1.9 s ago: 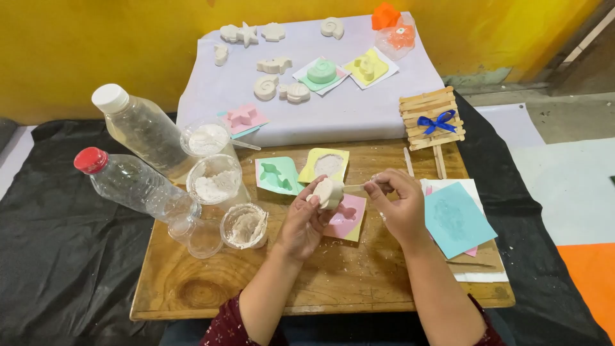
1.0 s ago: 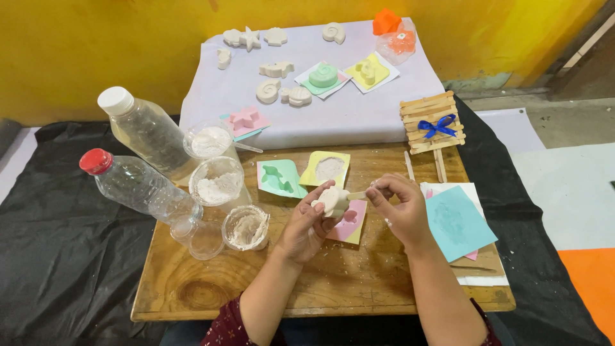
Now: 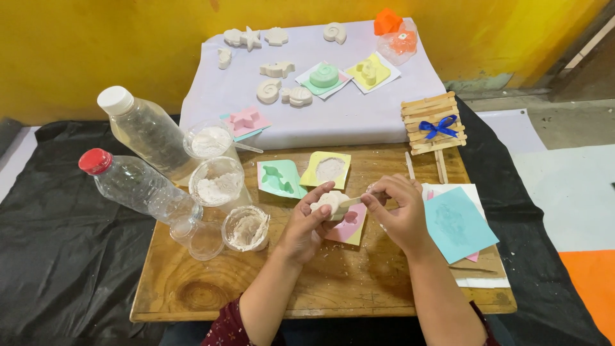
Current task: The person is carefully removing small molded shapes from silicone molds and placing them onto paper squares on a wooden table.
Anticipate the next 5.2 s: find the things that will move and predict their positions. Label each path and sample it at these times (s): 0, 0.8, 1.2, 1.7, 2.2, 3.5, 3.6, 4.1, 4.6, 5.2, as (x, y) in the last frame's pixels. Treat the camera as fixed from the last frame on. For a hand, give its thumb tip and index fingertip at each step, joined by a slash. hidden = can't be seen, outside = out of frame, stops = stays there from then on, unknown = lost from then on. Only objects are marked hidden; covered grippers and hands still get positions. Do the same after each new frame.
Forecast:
white plaster sea-creature shape: (332, 204) (332, 203) (330, 204) (338, 217) (339, 219) (319, 195) (320, 197) (317, 197) (321, 203) (323, 205)
wooden craft stick: (359, 200) (360, 198) (360, 200) (362, 212) (363, 218) (342, 203) (343, 202) (341, 213) (349, 223) (355, 228)
left hand: (329, 208)/(334, 184) (328, 207)/(335, 186) (324, 206)/(332, 187) (337, 215)/(347, 198) (340, 217)/(350, 202) (310, 197)/(318, 181) (314, 198)/(320, 181) (309, 200)/(317, 180) (316, 207)/(322, 181) (318, 210)/(325, 184)
right hand: (361, 195)/(368, 201) (362, 192)/(369, 201) (361, 196)/(371, 205) (365, 201)/(374, 205) (367, 208)/(376, 210) (344, 208)/(342, 218) (347, 208)/(347, 219) (345, 218)/(345, 226) (350, 220)/(343, 223) (356, 224)/(349, 229)

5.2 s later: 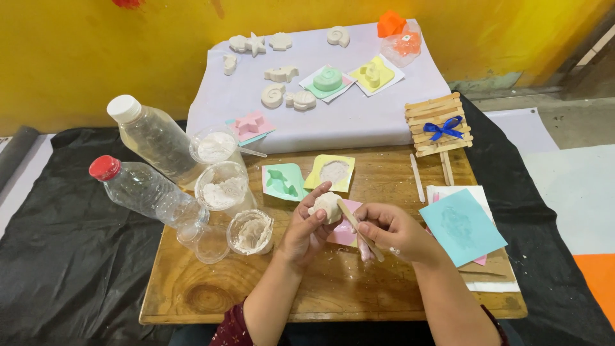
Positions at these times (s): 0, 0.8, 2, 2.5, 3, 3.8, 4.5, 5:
wooden craft stick: (358, 229) (358, 236) (358, 234) (361, 236) (361, 239) (359, 202) stops
right hand: (359, 225)/(352, 231) (358, 232)/(352, 233) (357, 232)/(350, 233) (359, 233)/(351, 235) (360, 239)/(356, 241) (365, 202)/(363, 204) stops

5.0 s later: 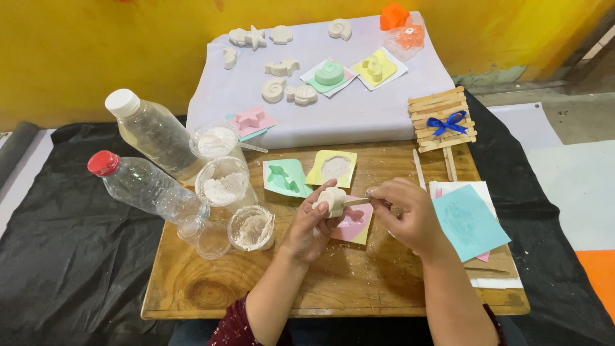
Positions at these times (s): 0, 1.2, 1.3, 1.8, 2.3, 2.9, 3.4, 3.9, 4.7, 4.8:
white plaster sea-creature shape: (332, 201) (332, 199) (332, 199) (318, 185) (343, 203) (345, 207) (348, 206) (365, 192) (354, 194) (364, 177)
wooden craft stick: (361, 201) (363, 198) (363, 198) (381, 191) hidden hidden hidden hidden hidden hidden
left hand: (326, 204)/(336, 182) (327, 200)/(335, 180) (328, 202)/(337, 180) (312, 193)/(308, 176) (340, 212)/(326, 176) (341, 216)/(331, 180) (350, 223)/(325, 177) (308, 197)/(327, 177) (345, 209)/(324, 181) (342, 211)/(321, 184)
right hand: (370, 197)/(368, 200) (372, 195)/(370, 201) (370, 196)/(369, 202) (386, 196)/(390, 202) (353, 210)/(354, 191) (369, 199)/(370, 196) (355, 219)/(358, 194) (375, 191)/(372, 183) (367, 194)/(366, 182) (379, 180)/(376, 171)

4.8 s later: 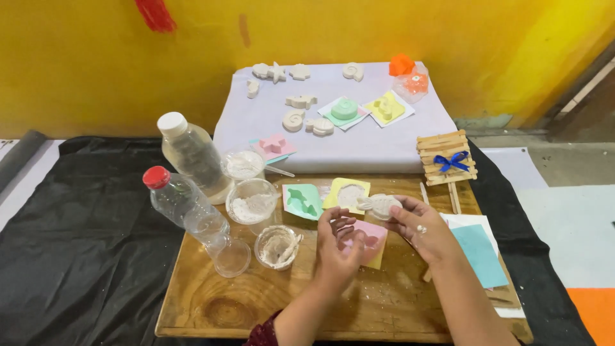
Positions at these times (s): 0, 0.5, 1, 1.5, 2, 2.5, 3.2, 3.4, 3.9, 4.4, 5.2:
white plaster sea-creature shape: (381, 205) (332, 121) (356, 91) (318, 94) (268, 103) (265, 110) (266, 113) (267, 113) stops
left hand: (361, 235)/(340, 209) (381, 269)/(379, 247) (388, 260)/(385, 250) (375, 254)/(382, 247) (344, 253)/(347, 245) (342, 252)/(345, 254) (351, 245)/(346, 247) (353, 244)/(347, 246) (358, 246)/(342, 236) (352, 250)/(342, 235) (348, 267)/(350, 238)
right hand: (393, 209)/(389, 200) (338, 120)/(344, 117) (361, 91)/(367, 91) (323, 93)/(328, 95) (273, 101)/(278, 103) (272, 104)/(284, 111) (278, 115)/(281, 111) (277, 116)/(282, 113) (312, 80)/(332, 91) (436, 231)/(443, 240) (465, 256)/(469, 259)

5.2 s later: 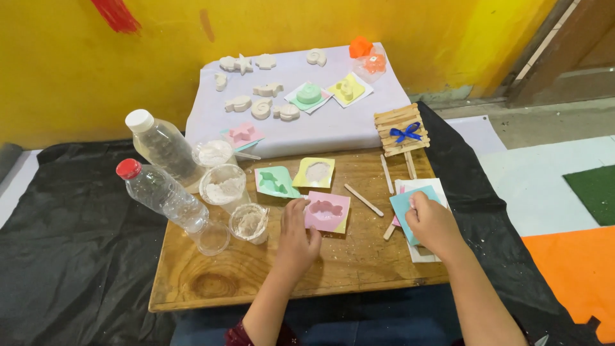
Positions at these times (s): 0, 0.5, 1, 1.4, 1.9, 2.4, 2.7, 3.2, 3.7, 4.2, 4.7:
pink sea-creature silicone mold: (327, 211) (333, 211) (344, 184) (350, 186) (352, 191) (346, 198) (335, 208) (362, 161) (350, 158) (358, 166) (358, 166)
yellow silicone mold with plaster: (315, 172) (315, 172) (315, 172) (315, 172) (315, 172) (315, 172) (315, 172) (315, 172) (315, 172) (316, 173) (329, 210)
light blue paper square: (413, 209) (413, 209) (413, 209) (413, 209) (413, 209) (413, 209) (413, 209) (413, 209) (413, 209) (413, 209) (431, 213)
left hand: (311, 230)/(310, 204) (325, 226)/(312, 201) (332, 188)/(339, 173) (349, 181)/(351, 177) (348, 191)/(356, 183) (341, 201)/(338, 191) (332, 203)/(329, 196) (307, 199)/(307, 206) (302, 199)/(308, 205) (303, 199)/(309, 202) (303, 200)/(303, 195)
right hand: (413, 210)/(418, 213) (353, 208)/(351, 190) (354, 185)/(358, 182) (355, 186)/(365, 194) (356, 197)/(354, 176) (343, 200)/(354, 192) (349, 206)/(345, 202) (374, 165)/(372, 167) (340, 177)/(351, 166) (327, 179)/(332, 186) (375, 211)/(378, 210)

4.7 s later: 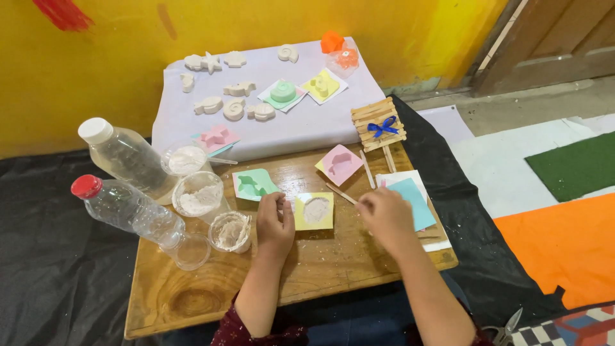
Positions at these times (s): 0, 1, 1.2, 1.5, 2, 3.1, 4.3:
yellow silicone mold with plaster: (313, 210) hidden hidden hidden hidden (321, 126) (302, 109)
light blue paper square: (411, 203) (318, 206) (312, 210) (316, 209) (316, 205) (304, 144) (310, 121)
pink starfish silicone mold: (217, 137) (217, 137) (217, 137) (217, 137) (217, 137) (217, 137) (205, 134)
left hand: (286, 202)/(285, 197) (293, 206)/(298, 208) (286, 199)/(298, 206) (307, 212)/(300, 210) (303, 210)/(299, 210) (286, 198)/(296, 199) (308, 209)/(305, 212)
right hand: (359, 207)/(361, 206) (338, 212)/(343, 217) (333, 213)/(341, 218) (342, 213)/(337, 212) (316, 239)/(312, 215) (336, 115)/(337, 126) (227, 151)/(208, 134)

